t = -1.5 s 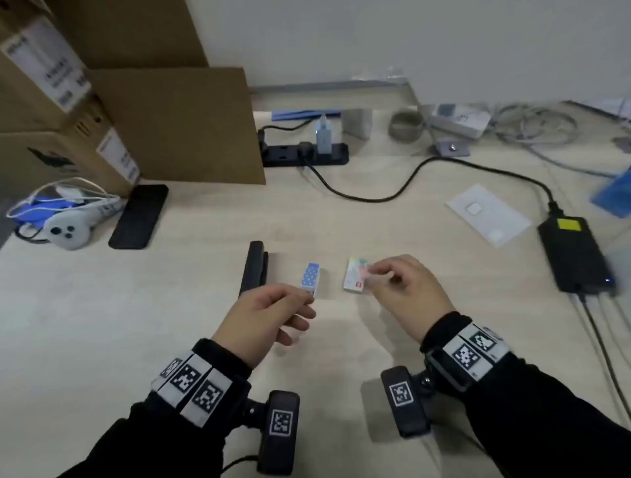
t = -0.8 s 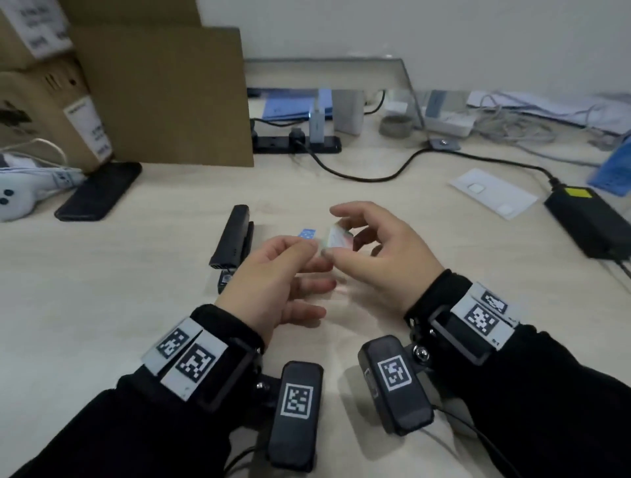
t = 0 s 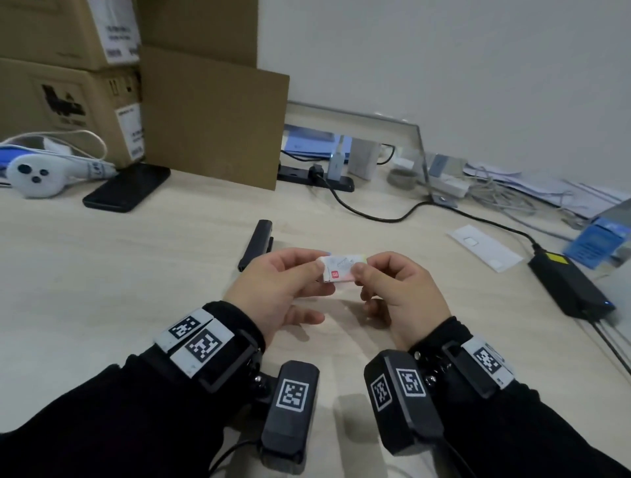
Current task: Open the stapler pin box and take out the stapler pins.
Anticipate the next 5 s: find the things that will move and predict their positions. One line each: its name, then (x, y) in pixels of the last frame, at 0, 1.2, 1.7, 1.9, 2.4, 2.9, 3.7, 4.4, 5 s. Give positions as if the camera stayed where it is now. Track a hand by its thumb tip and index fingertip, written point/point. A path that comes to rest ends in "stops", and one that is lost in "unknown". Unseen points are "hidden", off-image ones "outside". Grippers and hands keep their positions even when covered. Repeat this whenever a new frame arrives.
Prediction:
small white and pink staple box: (342, 268) (353, 277) (354, 271) (350, 271) (357, 267) (351, 272) (352, 269) (356, 273) (349, 268)
left hand: (323, 266)/(331, 260) (329, 266)/(311, 273) (326, 276)/(326, 268) (327, 265)/(323, 270) (324, 276)/(316, 280) (322, 269)/(316, 268) (327, 273)/(314, 267) (322, 287)/(321, 277) (335, 270)/(324, 276)
right hand: (352, 267)/(362, 275) (371, 273)/(355, 264) (367, 271)/(359, 265) (366, 269)/(357, 262) (371, 264)/(362, 258) (366, 268)/(354, 261) (369, 261)/(357, 255) (372, 268)/(359, 261) (368, 259)/(357, 252)

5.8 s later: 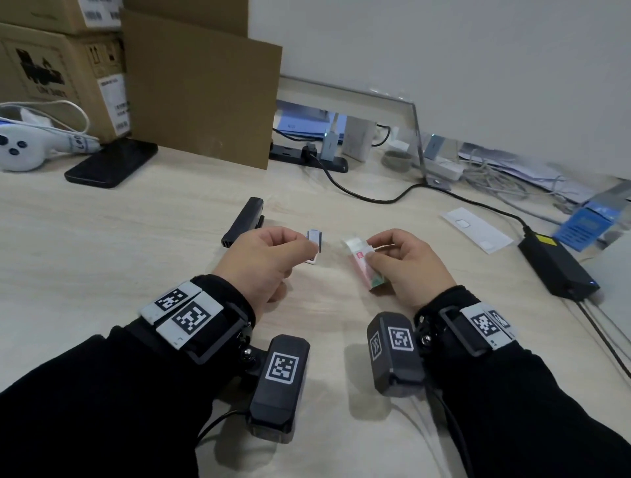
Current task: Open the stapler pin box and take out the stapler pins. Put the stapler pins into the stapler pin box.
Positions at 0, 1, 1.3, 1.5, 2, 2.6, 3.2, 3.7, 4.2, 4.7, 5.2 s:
small white and pink staple box: (366, 263) (375, 257) (376, 262) (375, 261) (376, 261) (376, 261) (375, 262) (375, 262) (375, 262) (367, 266) (343, 265)
longer strip of staples: (314, 244) (316, 244) (316, 246) (322, 254) (324, 255) (323, 256) (325, 260) (336, 269) (335, 279) (335, 289) (335, 289)
left hand: (317, 246)/(304, 256) (319, 249)/(306, 259) (319, 252)/(304, 261) (321, 261)/(307, 265) (322, 262)/(309, 266) (322, 262)/(310, 266) (324, 264)/(312, 269) (313, 260)/(326, 273) (326, 288)/(334, 264) (318, 268)/(323, 258) (300, 239)/(316, 244)
right hand: (367, 254)/(365, 246) (369, 266)/(355, 239) (366, 268)/(359, 257) (368, 267)/(362, 256) (369, 263)/(366, 252) (362, 264)/(356, 256) (339, 262)/(340, 240) (332, 273)/(335, 267) (330, 294)/(338, 292) (356, 263)/(375, 266) (342, 278)/(342, 263)

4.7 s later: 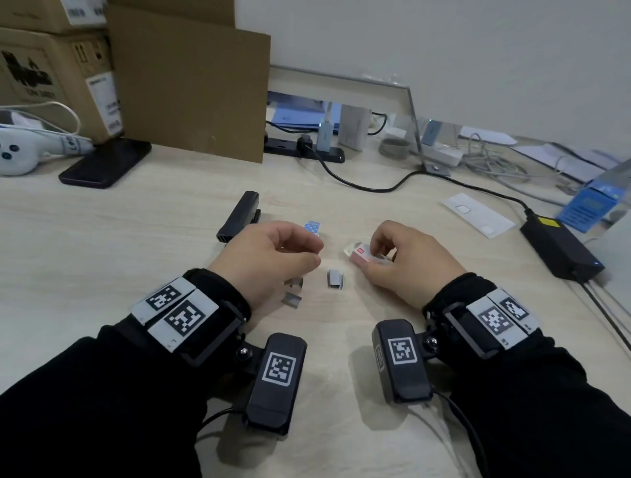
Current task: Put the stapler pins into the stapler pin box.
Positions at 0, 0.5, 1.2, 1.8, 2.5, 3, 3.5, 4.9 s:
small white and pink staple box: (367, 255) (341, 255) (340, 258) (340, 260) (396, 237) (386, 239) (400, 237) (400, 237)
left hand: (316, 260)/(321, 249) (298, 231)/(314, 235) (315, 245)/(311, 245) (315, 248)/(317, 243) (307, 239)/(314, 247) (305, 238)/(313, 247) (291, 229)/(301, 235) (303, 217)/(314, 236)
right hand: (355, 253)/(375, 255) (341, 268)/(341, 253) (338, 269)/(338, 253) (337, 271)/(337, 257) (365, 236)/(389, 229) (380, 242)/(377, 233) (306, 243)/(298, 221) (335, 237)/(338, 245)

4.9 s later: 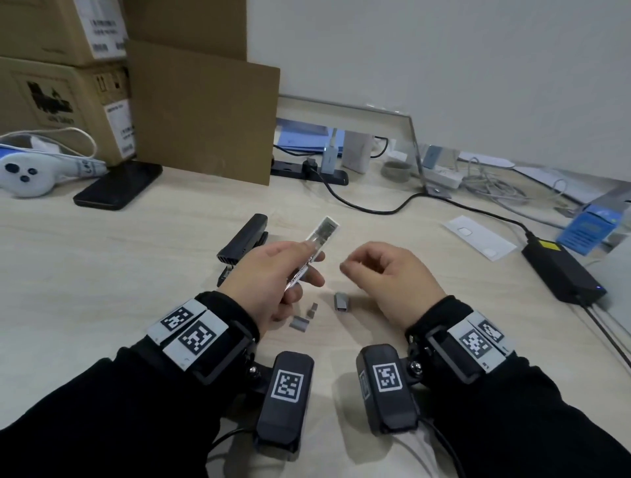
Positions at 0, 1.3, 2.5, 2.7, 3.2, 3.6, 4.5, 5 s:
blue patterned mini stapler: (312, 252) (322, 261) (329, 269) (328, 275) (319, 268) (319, 262) (362, 261) (365, 252)
black stapler: (244, 241) (244, 241) (244, 241) (244, 241) (244, 241) (244, 241) (244, 241) (266, 249)
left hand: (311, 242)/(321, 259) (320, 252)/(331, 259) (329, 294)/(344, 263) (330, 293)/(346, 260) (329, 265)/(326, 237) (327, 272)/(323, 224) (238, 200)/(253, 196) (259, 258)/(266, 217)
right hand: (342, 261)/(345, 268) (320, 280)/(321, 259) (352, 237)/(345, 217) (346, 242)/(339, 235) (332, 279)/(330, 266) (323, 287)/(328, 271) (364, 248)/(365, 244) (355, 246)/(347, 237)

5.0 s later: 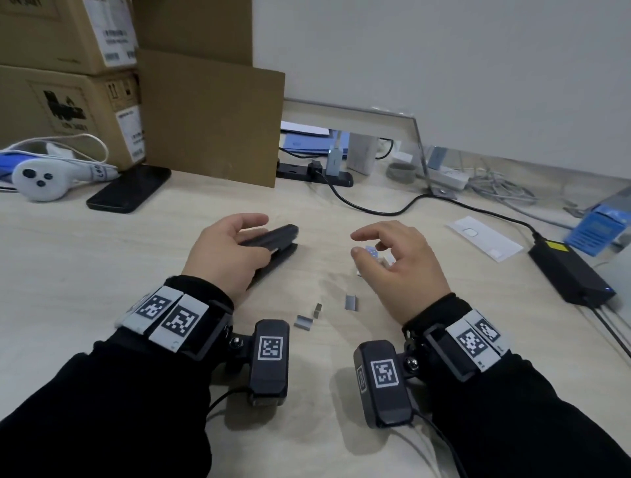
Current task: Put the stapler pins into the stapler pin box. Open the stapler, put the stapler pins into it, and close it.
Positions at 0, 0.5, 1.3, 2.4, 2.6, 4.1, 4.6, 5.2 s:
black stapler: (270, 250) (316, 267) (328, 257) (362, 271) (380, 260) (314, 252) (329, 266) (330, 267)
longer strip of staples: (351, 303) (351, 303) (351, 303) (351, 303) (351, 303) hidden (345, 251) (337, 263)
left hand: (264, 260)/(271, 219) (300, 225)/(316, 227) (308, 264)/(335, 254) (331, 269)/(354, 269) (333, 265)/(356, 263) (313, 253)/(312, 211) (333, 270)/(335, 217) (332, 274)/(339, 220)
right hand: (358, 248)/(350, 238) (327, 264)/(322, 240) (343, 250)/(336, 227) (411, 207)/(394, 212) (449, 206)/(417, 208) (352, 274)/(348, 266) (355, 247)/(354, 250) (342, 256)/(342, 261)

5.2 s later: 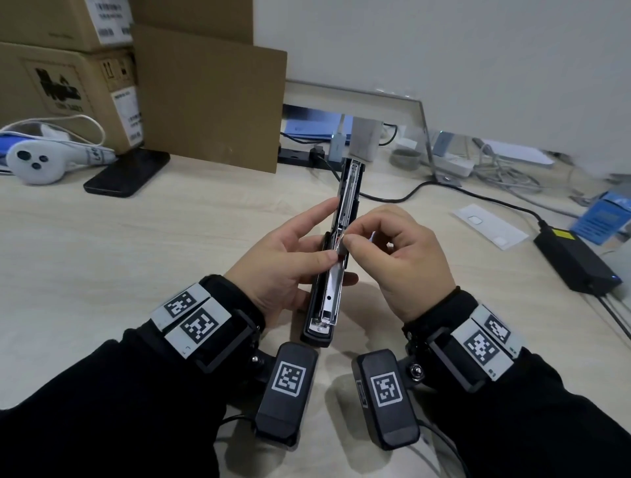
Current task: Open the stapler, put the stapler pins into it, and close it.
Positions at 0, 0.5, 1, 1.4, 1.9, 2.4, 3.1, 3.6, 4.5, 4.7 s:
black stapler: (334, 251) (328, 244) (289, 220) (289, 230) (307, 239) (320, 248) (326, 247) (324, 246) (294, 232) (297, 233)
longer strip of staples: (342, 246) (331, 261) (289, 250) (287, 275) (305, 286) (315, 300) (318, 305) (318, 303) (289, 278) (291, 279)
tiny strip of staples: (320, 296) (320, 296) (320, 296) (324, 275) (331, 245) (327, 248) (330, 245) hidden hidden hidden
left hand: (336, 259)/(343, 204) (326, 250)/(331, 194) (287, 225)/(293, 174) (286, 232)/(292, 183) (310, 242)/(316, 193) (321, 250)/(328, 204) (324, 256)/(336, 204) (323, 256)/(334, 202) (292, 234)/(300, 184) (293, 236)/(302, 187)
right hand: (346, 240)/(347, 246) (332, 263)/(333, 263) (341, 258)/(337, 265) (315, 296)/(311, 288) (338, 251)/(337, 245) (331, 250)/(334, 243) (336, 244)/(335, 247) (329, 257)/(328, 261) (299, 305)/(297, 292) (302, 310)/(299, 302)

